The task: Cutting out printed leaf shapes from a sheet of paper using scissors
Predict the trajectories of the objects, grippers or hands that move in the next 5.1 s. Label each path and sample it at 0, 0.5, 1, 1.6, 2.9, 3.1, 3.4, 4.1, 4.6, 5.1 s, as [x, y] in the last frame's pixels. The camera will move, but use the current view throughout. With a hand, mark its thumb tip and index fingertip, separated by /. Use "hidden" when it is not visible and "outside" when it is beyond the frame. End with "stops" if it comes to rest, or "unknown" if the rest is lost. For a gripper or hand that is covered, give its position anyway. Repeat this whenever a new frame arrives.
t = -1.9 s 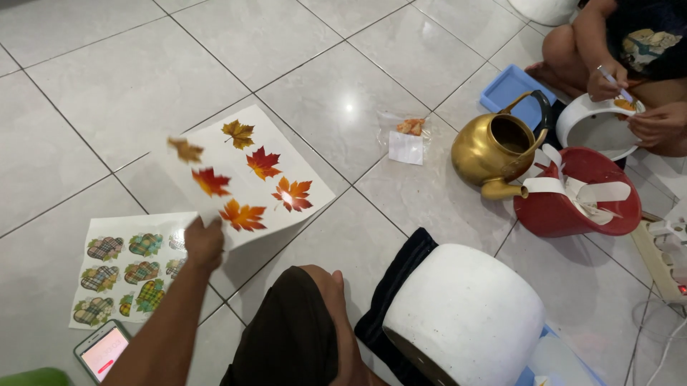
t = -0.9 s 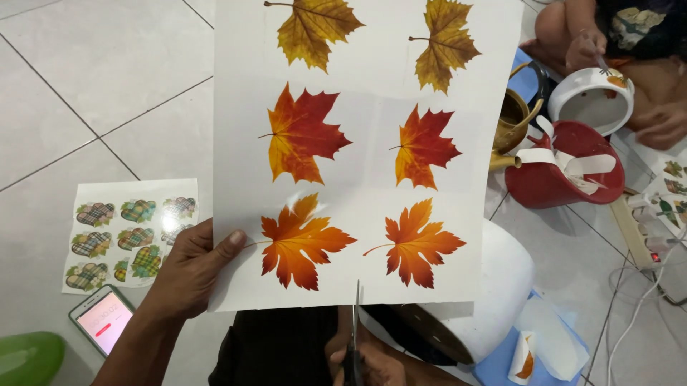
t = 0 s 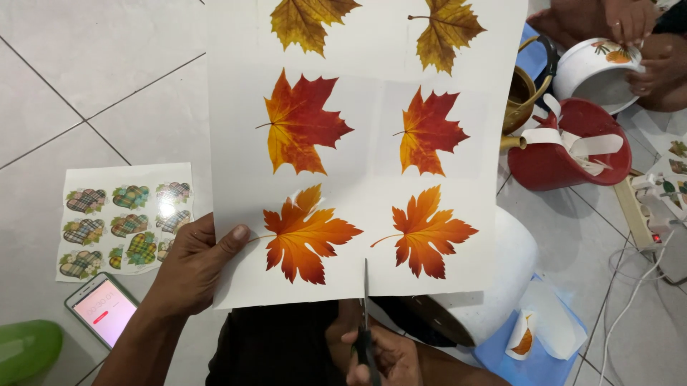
white sheet printed with maple leaves: [365, 134] [367, 141] [319, 217] [314, 262] [312, 267] [311, 269] [309, 266] [309, 268] [311, 273] [313, 278]
black and green scissors: [364, 320] [369, 319] [345, 372] outside [350, 381] [349, 378] [340, 385] outside stops
left hand: [245, 230]/[264, 218] [249, 235]/[266, 220] [229, 318]/[241, 303] [235, 345]/[243, 319] [238, 363]/[246, 344] [233, 365]/[243, 349] [227, 362]/[240, 350] [225, 350]/[246, 339] [221, 359]/[240, 345] [224, 366]/[244, 353]
right hand: [355, 367]/[344, 339] [357, 362]/[349, 341] outside outside outside outside outside outside outside outside

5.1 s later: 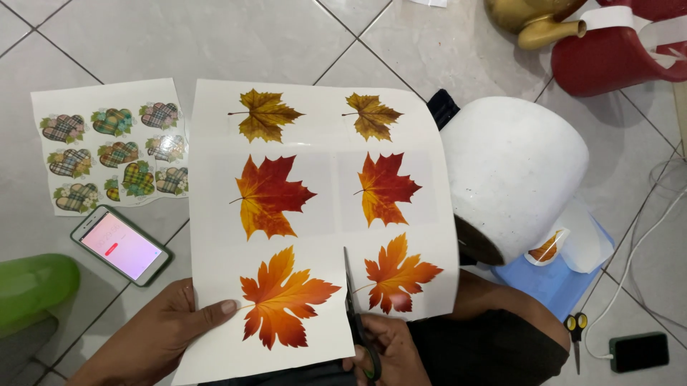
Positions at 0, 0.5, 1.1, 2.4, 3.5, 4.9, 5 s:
white sheet printed with maple leaves: [324, 209] [327, 215] [333, 222] [340, 231] [343, 229] stops
black and green scissors: [354, 315] [357, 322] [357, 321] [365, 273] [370, 270] [378, 255] [380, 249]
left hand: [238, 302]/[259, 288] [249, 227]/[259, 225] [256, 240]/[264, 243] [268, 267]/[284, 264] [262, 219]/[272, 200] [269, 227]/[283, 217] [273, 229]/[286, 224]
right hand: [345, 347]/[341, 348] [345, 354]/[349, 350] [342, 346]/[340, 341] [352, 326]/[343, 314] [359, 312]/[341, 310] [358, 289]/[350, 284] [359, 284]/[352, 279]

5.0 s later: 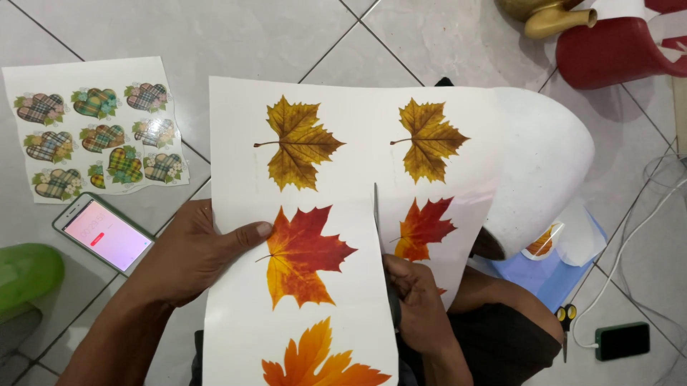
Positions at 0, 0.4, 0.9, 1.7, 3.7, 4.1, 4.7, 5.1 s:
white sheet printed with maple leaves: [349, 231] [344, 231] [346, 233] [345, 230] [408, 226] [421, 237] [444, 254] [453, 256]
black and green scissors: [382, 249] [377, 242] [381, 235] [377, 202] [505, 304] [520, 315] [541, 330] [572, 322]
paper strip with three maple leaves: hidden hidden hidden hidden [171, 85] [173, 103] [190, 101] [190, 101]
left hand: [271, 228]/[283, 221] [264, 226]/[281, 221] [269, 235]/[285, 227] [268, 227]/[281, 216] [87, 91]/[102, 87] [144, 125]/[163, 151] [438, 194]/[437, 119] [432, 169]/[434, 165]
right hand: [361, 286]/[353, 279] [348, 293]/[349, 274] [362, 270]/[348, 266] [354, 238]/[346, 219] [510, 296]/[501, 299] unknown

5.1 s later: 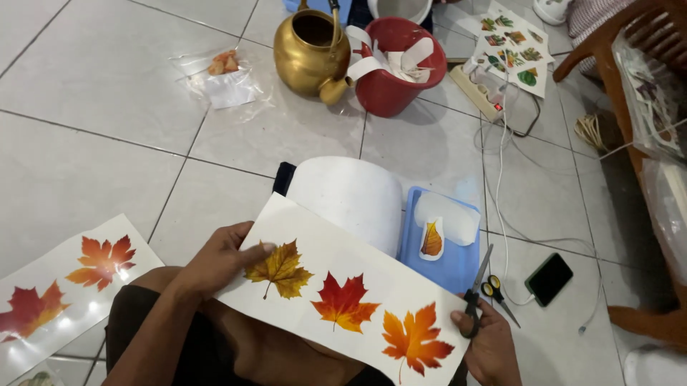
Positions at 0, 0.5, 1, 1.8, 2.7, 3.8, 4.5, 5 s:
white sheet printed with maple leaves: [346, 300] [323, 254] [319, 256] [324, 245] [328, 247] [345, 269] [340, 278] [327, 271]
black and green scissors: [473, 294] [443, 275] [424, 296] hidden [356, 332] [381, 341] [383, 359] [369, 385]
left hand: [274, 248]/[281, 241] [289, 292]/[290, 284] [339, 303]/[337, 291] [330, 279]/[323, 262] [333, 283]/[329, 272] [352, 314]/[355, 320] [352, 324]/[352, 337] [341, 312]/[338, 306]
right hand: [451, 311]/[455, 295] [422, 279]/[426, 271] [408, 299]/[408, 285] unknown

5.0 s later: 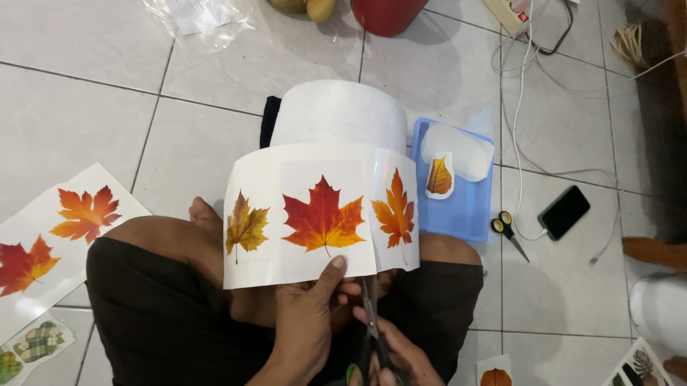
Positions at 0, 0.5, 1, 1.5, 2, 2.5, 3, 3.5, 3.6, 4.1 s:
white sheet printed with maple leaves: [324, 217] [333, 224] [337, 230] [344, 242] [346, 242] [347, 243] [348, 266] [325, 293] [311, 301] [276, 299]
black and green scissors: [372, 330] [391, 295] [395, 295] [401, 297] [400, 294] [398, 292] [404, 302] [389, 319] [393, 312] [363, 322]
left hand: [341, 259]/[339, 252] [351, 272]/[358, 277] [355, 276]/[354, 273] [365, 288]/[367, 300] [367, 287]/[365, 287] [363, 289]/[360, 292] [366, 319]/[362, 328] [352, 348]/[349, 347] [353, 358]/[350, 355] [316, 359]/[309, 366]
right hand: [382, 364]/[354, 308] [405, 318]/[373, 299] [398, 322]/[380, 286] [378, 310]/[370, 288] [374, 301]/[374, 290] [374, 307]/[376, 294] [384, 313]/[370, 303] [362, 336]/[362, 328] [368, 328]/[363, 316] [348, 340]/[350, 335]

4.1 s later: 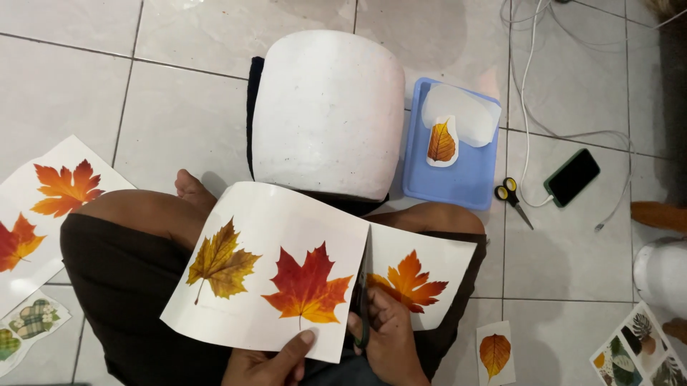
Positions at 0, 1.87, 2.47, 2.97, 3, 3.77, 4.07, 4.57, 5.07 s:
white sheet printed with maple leaves: [270, 273] hidden [131, 176] [167, 182] [169, 182] [205, 191] [220, 198] [227, 203] [231, 208]
black and green scissors: [361, 295] [332, 288] [313, 313] [305, 294] [305, 295] [329, 274] [329, 281] [335, 297] [325, 301]
right hand: [345, 314]/[348, 308] [312, 308]/[318, 290] [305, 363]/[301, 326] [297, 344]/[291, 306] [297, 344]/[291, 305] [314, 311]/[315, 294] [308, 318]/[321, 247] [311, 291]/[339, 220] [314, 314]/[331, 233]

